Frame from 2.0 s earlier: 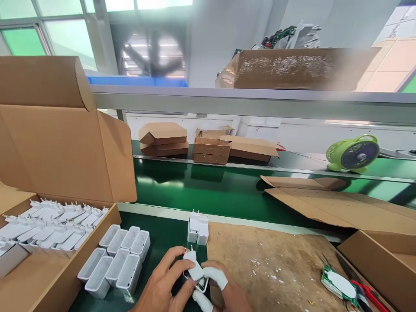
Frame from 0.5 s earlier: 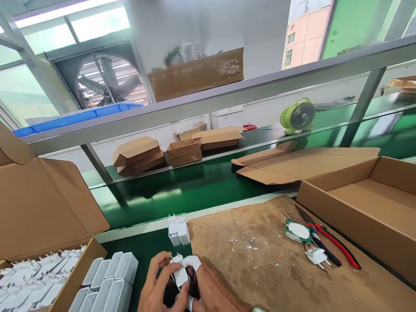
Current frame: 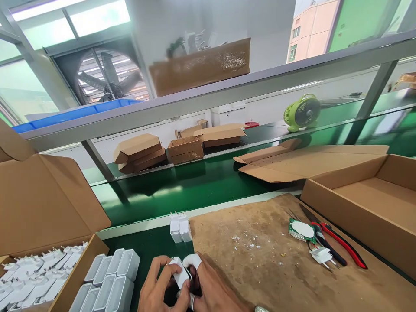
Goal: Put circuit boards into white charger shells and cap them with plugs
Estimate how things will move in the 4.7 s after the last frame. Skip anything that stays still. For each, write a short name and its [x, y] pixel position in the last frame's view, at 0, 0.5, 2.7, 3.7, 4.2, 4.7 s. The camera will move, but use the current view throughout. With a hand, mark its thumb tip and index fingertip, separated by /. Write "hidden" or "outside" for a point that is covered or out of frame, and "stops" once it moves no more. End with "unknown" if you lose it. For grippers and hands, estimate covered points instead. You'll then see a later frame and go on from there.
white charger shell: [184, 283] [184, 280] [168, 234] stops
white plug cap: [179, 272] [181, 271] [167, 227] stops
white charger shell: [120, 296] [120, 296] [170, 284] [171, 276] [171, 269] [174, 270]
green circuit board with wired plug: [302, 231] [302, 231] [302, 231] [204, 269] [190, 266] [190, 268]
left hand: [182, 277]/[181, 275] [178, 279]/[179, 275] [181, 293]/[179, 286] [181, 301]/[170, 245] [172, 279]/[164, 243] [172, 279]/[169, 244]

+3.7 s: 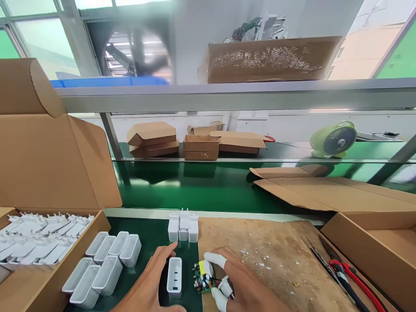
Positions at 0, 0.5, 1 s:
green circuit board with wired plug: [203, 276] [190, 270] [189, 272]
left hand: [181, 306]/[177, 243] [174, 279]/[174, 241] [173, 279]/[177, 243]
right hand: [223, 289]/[204, 270] [211, 288]/[192, 257] [216, 295]/[193, 260]

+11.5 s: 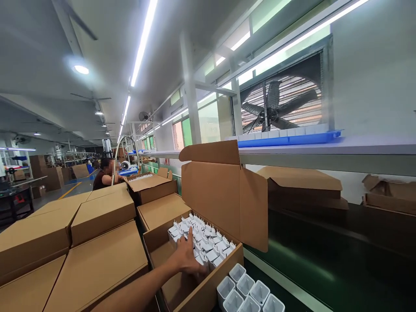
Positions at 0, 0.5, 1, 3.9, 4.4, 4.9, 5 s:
batch of white chargers: [198, 258] outside outside outside stops
batch of white chargers: [177, 236] [177, 236] [177, 236] [179, 241] [180, 244] outside hidden
left hand: [203, 274]/[188, 225] outside/[257, 247] outside/[308, 310] [179, 240]/[177, 232] [185, 240]/[183, 230] outside unknown

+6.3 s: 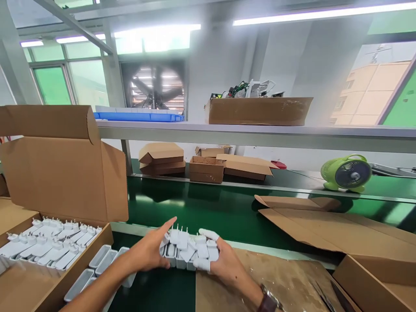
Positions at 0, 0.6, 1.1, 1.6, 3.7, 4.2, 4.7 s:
batch of white chargers: [190, 241] [192, 195] [184, 194] [177, 195] [132, 191] stops
batch of white chargers: [188, 256] [189, 204] [182, 202] [175, 203] [132, 198] stops
white charger shell: [122, 252] [122, 252] [122, 252] [122, 252] [122, 252] [122, 252] [142, 259]
left hand: [165, 268]/[173, 218] [182, 211]/[185, 186] unknown
right hand: [193, 268]/[196, 234] [191, 203]/[193, 192] [191, 202]/[193, 186] [188, 189]/[188, 189] unknown

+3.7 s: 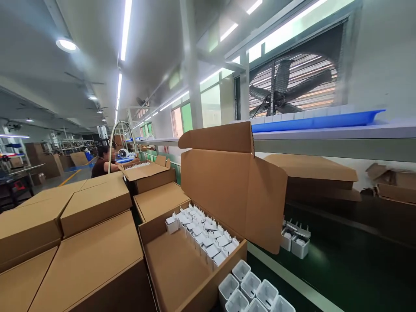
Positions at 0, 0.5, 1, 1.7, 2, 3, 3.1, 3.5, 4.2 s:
white charger shell: [283, 306] [283, 306] outside outside outside outside outside outside outside

